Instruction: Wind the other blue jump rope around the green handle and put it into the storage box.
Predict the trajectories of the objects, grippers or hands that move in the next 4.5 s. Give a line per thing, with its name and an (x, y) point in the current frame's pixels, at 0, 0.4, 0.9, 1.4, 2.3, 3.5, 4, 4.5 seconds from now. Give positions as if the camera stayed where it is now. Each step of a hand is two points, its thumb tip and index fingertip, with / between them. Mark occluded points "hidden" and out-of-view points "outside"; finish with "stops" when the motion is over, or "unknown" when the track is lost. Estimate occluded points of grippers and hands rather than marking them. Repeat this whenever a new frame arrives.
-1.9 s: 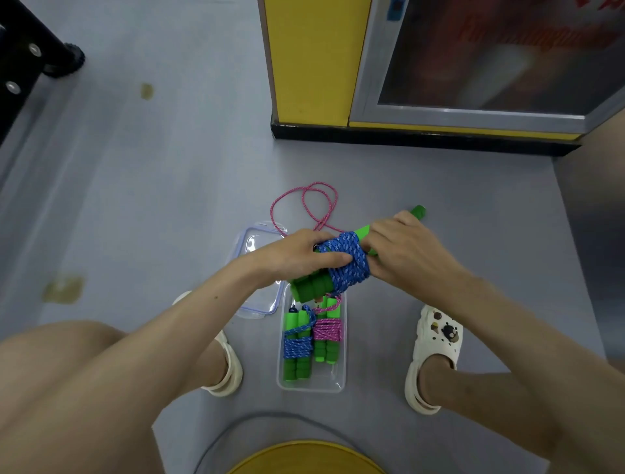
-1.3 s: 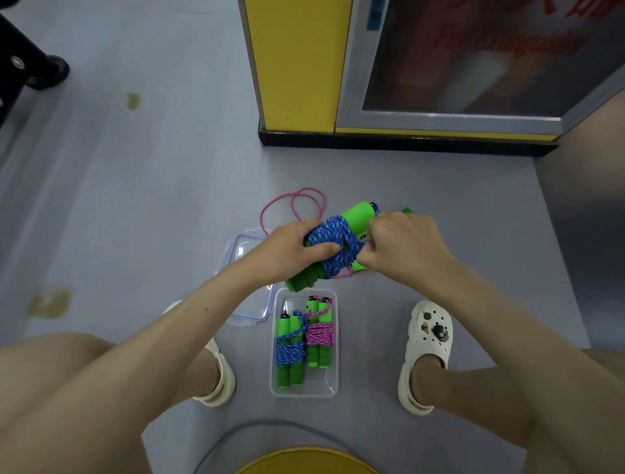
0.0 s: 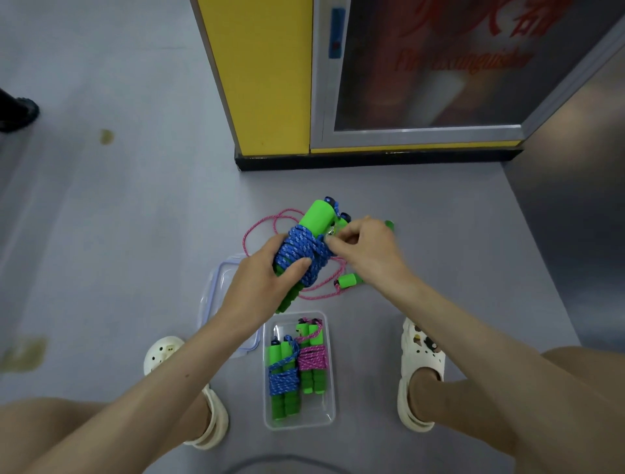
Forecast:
blue jump rope with green handles: (304, 254) (306, 251) (313, 257) (308, 251) (309, 249) (294, 334) (290, 351) (285, 361)
left hand: (307, 256)/(297, 232) (309, 255)/(296, 230) (316, 265)/(300, 233) (309, 259)/(296, 231) (311, 253)/(303, 246) (287, 360)/(276, 349) (292, 366)/(290, 368) (267, 379)/(263, 380)
right hand: (322, 236)/(327, 247) (320, 234)/(320, 237) (330, 255)/(331, 263) (339, 240)/(340, 246) (340, 223)/(338, 234) (305, 318)/(319, 293) (304, 372)/(299, 366) (293, 376)/(290, 373)

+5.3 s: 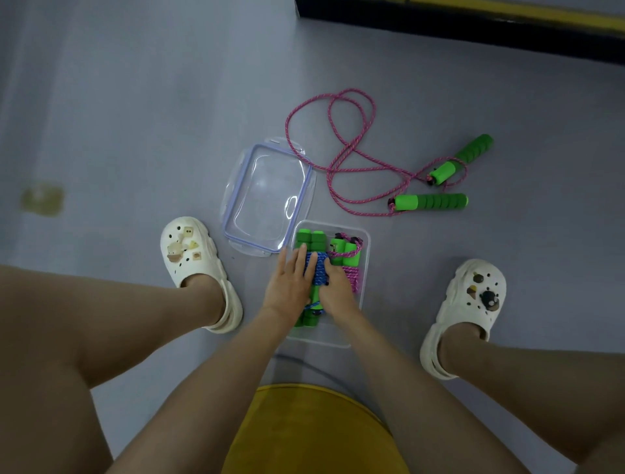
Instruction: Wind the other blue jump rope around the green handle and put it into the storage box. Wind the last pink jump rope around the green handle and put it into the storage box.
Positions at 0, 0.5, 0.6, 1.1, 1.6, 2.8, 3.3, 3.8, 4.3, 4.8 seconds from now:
pink jump rope with green handles: (402, 186) (402, 186) (402, 186) (402, 186) (421, 192) (456, 216) (449, 195) (476, 122) (510, 101) (499, 96)
left hand: (311, 287)/(317, 248) (325, 283)/(326, 232) (344, 266)/(337, 218) (400, 226)/(398, 196) (391, 206)/(395, 184) (431, 102)/(397, 112) (441, 156)/(436, 160) (479, 104)/(472, 104) (447, 157)/(450, 104) (468, 67)/(451, 30)
right hand: (321, 279)/(314, 261) (356, 260)/(353, 250) (381, 247)/(378, 239) (433, 206)/(435, 169) (437, 197)/(430, 179) (500, 127)/(493, 135) (498, 89)/(484, 113) outside outside outside

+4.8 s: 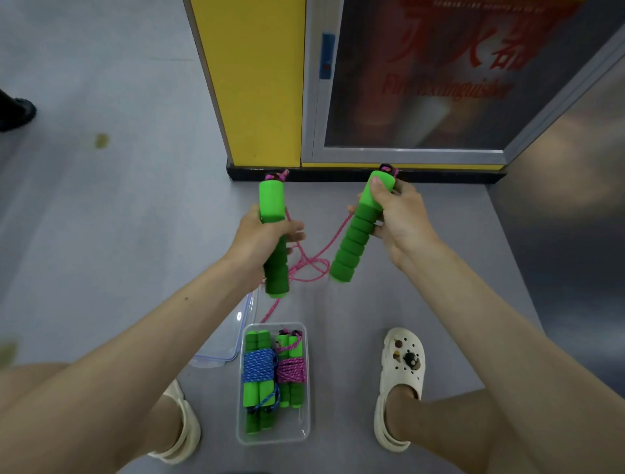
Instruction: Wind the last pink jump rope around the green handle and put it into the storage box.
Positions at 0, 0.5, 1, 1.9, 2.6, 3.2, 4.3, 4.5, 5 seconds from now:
pink jump rope with green handles: (315, 239) (320, 254) (305, 244) (195, 248) (238, 245) (220, 240) (147, 227) (178, 231) (249, 237)
left hand: (301, 228)/(289, 213) (336, 262)/(330, 236) (320, 270)/(320, 258) (223, 252)/(222, 252) (262, 238)/(268, 242) (247, 239)/(248, 239) (179, 222)/(174, 225) (205, 226)/(207, 227) (273, 244)/(273, 240)
right hand: (369, 179)/(372, 181) (322, 217)/(328, 209) (321, 183)/(321, 197) (313, 238)/(309, 257) (279, 263)/(265, 267) (320, 237)/(317, 251) (367, 246)/(375, 255) (360, 241)/(363, 251) (353, 239)/(361, 225)

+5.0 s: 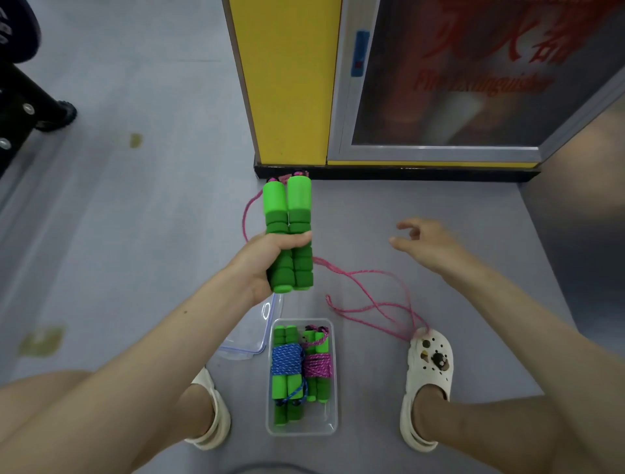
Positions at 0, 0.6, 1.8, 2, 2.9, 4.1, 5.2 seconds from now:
pink jump rope with green handles: (289, 233) (335, 257) (329, 246) (328, 242) (320, 238) (316, 243) (321, 235)
left hand: (312, 240)/(312, 236) (347, 276)/(358, 275) (351, 244)/(362, 252) (348, 233)/(358, 247) (334, 233)/(349, 242) (338, 245)/(339, 244) (310, 244)/(308, 217)
right hand: (388, 236)/(396, 223) (350, 237)/(347, 209) (375, 210)/(387, 203) (371, 211)/(367, 205) (353, 217)/(351, 223) (340, 229)/(337, 239) (334, 246)/(322, 260)

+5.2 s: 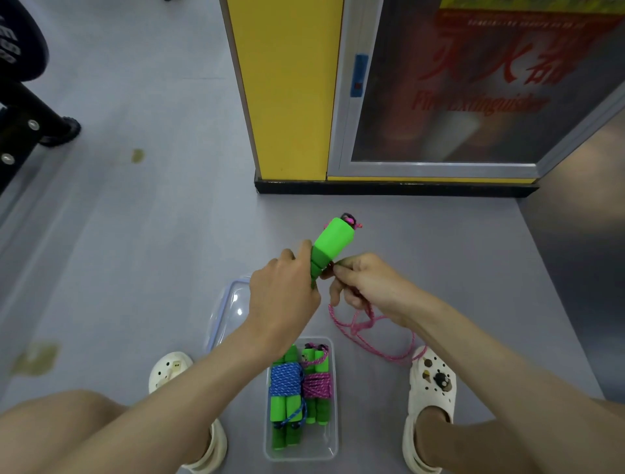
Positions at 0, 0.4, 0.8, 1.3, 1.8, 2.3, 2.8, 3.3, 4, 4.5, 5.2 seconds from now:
pink jump rope with green handles: (321, 256) (336, 265) (333, 277) (333, 278) (332, 274) (331, 271) (326, 271) (321, 262) (317, 246) (325, 248) (321, 255)
left hand: (309, 265)/(307, 238) (346, 293)/(321, 243) (337, 262)/(341, 269) (329, 256)/(347, 271) (338, 261)/(321, 242) (341, 268)/(314, 255) (343, 286)/(313, 255) (331, 277)/(304, 249) (293, 272)/(298, 249) (315, 284)/(314, 248) (336, 263)/(344, 266)
right hand: (334, 267)/(322, 281) (328, 241)/(337, 270) (331, 244)/(348, 268) (335, 245)/(348, 265) (333, 237)/(335, 261) (333, 225)/(331, 255) (327, 238)/(333, 261) (350, 250)/(351, 268) (328, 272)/(315, 275) (320, 232)/(326, 274) (333, 227)/(332, 261)

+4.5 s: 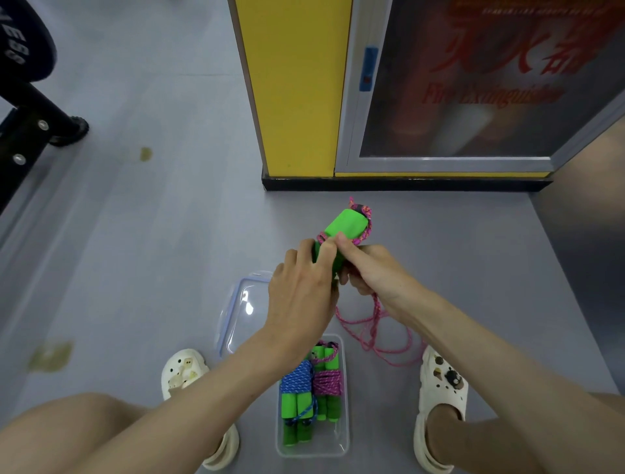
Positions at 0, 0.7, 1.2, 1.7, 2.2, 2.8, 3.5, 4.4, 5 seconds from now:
pink jump rope with green handles: (337, 246) (333, 254) (333, 250) (318, 245) (327, 248) (333, 245) (338, 249) (326, 242) (329, 241)
left hand: (327, 282)/(327, 247) (349, 261)/(357, 264) (352, 269)/(351, 257) (325, 267)/(309, 251) (315, 261)/(308, 232) (314, 290)/(316, 228) (350, 261)/(354, 258) (326, 259)/(313, 228) (308, 279)/(309, 239)
right hand: (333, 231)/(339, 273) (345, 226)/(345, 260) (354, 222)/(339, 251) (350, 252)/(345, 271) (332, 271)/(325, 281) (333, 250)/(340, 270) (345, 220)/(354, 257) (337, 267)/(334, 274) (347, 284)/(327, 276)

